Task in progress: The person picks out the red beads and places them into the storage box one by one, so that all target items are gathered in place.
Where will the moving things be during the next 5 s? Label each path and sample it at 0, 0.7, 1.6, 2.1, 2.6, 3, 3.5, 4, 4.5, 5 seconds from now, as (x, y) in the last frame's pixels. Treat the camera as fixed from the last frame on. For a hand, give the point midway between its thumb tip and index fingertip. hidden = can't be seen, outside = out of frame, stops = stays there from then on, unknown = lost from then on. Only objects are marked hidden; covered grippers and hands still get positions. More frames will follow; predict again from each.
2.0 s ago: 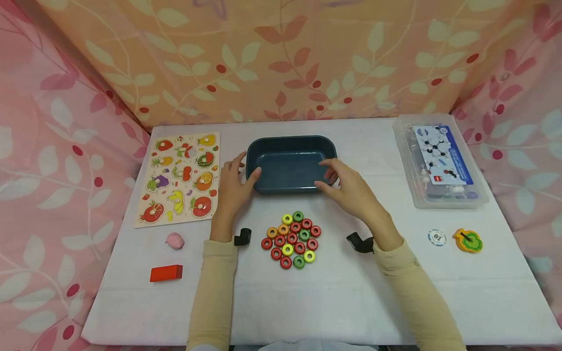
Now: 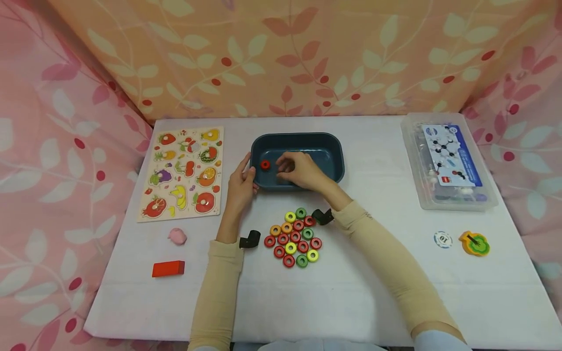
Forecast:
red ring bead: (309, 221) (309, 220) (289, 172) (280, 165) (275, 163) stops
red ring bead: (298, 225) (298, 225) (298, 225) (298, 225) (298, 225) (298, 225) (298, 224) (293, 173) (290, 170) (284, 167)
right hand: (275, 171) (309, 220) (289, 175) (279, 165) (283, 170) (290, 212) (296, 226) (292, 177) (288, 171) (283, 168)

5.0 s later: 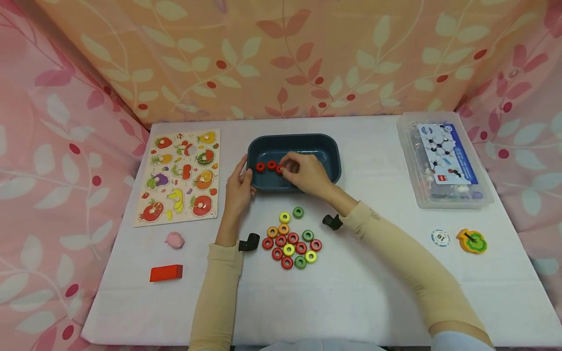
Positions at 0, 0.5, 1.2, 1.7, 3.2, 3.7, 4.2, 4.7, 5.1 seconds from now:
red ring bead: (280, 241) (280, 241) (279, 238) (280, 185) (286, 163) stops
red ring bead: (267, 243) (267, 243) (267, 243) (267, 243) (267, 243) (268, 238) (281, 182) (289, 173) (286, 172)
right hand: (280, 169) (275, 234) (277, 242) (279, 190) (269, 230) (267, 241) (280, 185) (294, 171) (287, 180)

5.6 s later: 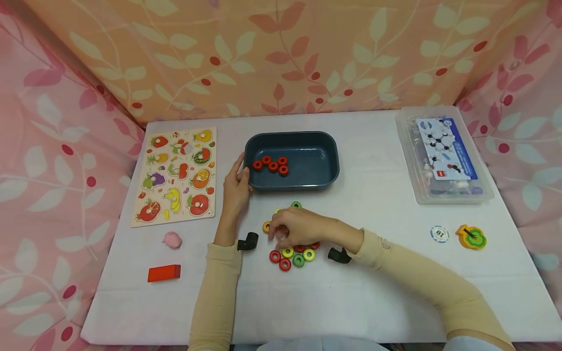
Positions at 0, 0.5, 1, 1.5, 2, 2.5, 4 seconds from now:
red ring bead: (275, 256) (275, 256) (284, 246) (279, 190) (292, 160) stops
red ring bead: (293, 235) (293, 235) (293, 235) (293, 235) (293, 235) (293, 235) (297, 164)
right hand: (272, 245) (273, 259) (276, 253) (274, 195) (293, 169) (286, 203) (293, 165)

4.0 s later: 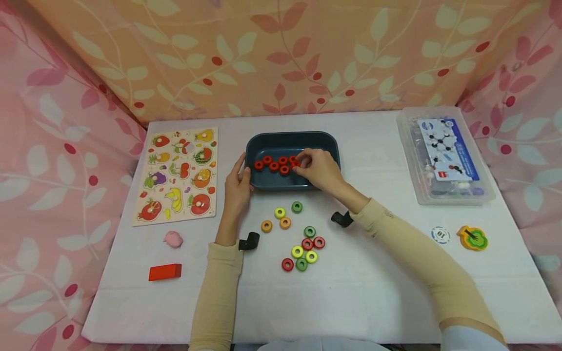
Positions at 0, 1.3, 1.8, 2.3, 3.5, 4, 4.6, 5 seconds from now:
red ring bead: (298, 164) (287, 182) stops
red ring bead: (307, 244) (307, 244) (293, 215) (296, 168) (287, 168) stops
red ring bead: (319, 243) (319, 243) (319, 243) (319, 243) (319, 243) (317, 247) (319, 204) (298, 169)
right hand: (294, 165) (307, 246) (291, 219) (293, 170) (308, 232) (317, 253) (316, 209) (312, 169)

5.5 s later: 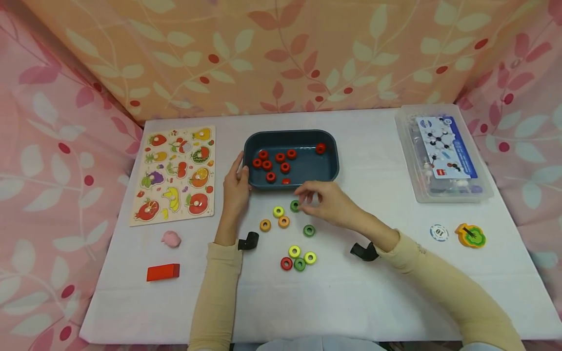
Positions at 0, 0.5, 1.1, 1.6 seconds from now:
red ring bead: (286, 263) (286, 262) (292, 190) (296, 159)
right hand: (295, 205) (285, 268) (291, 194) (295, 161)

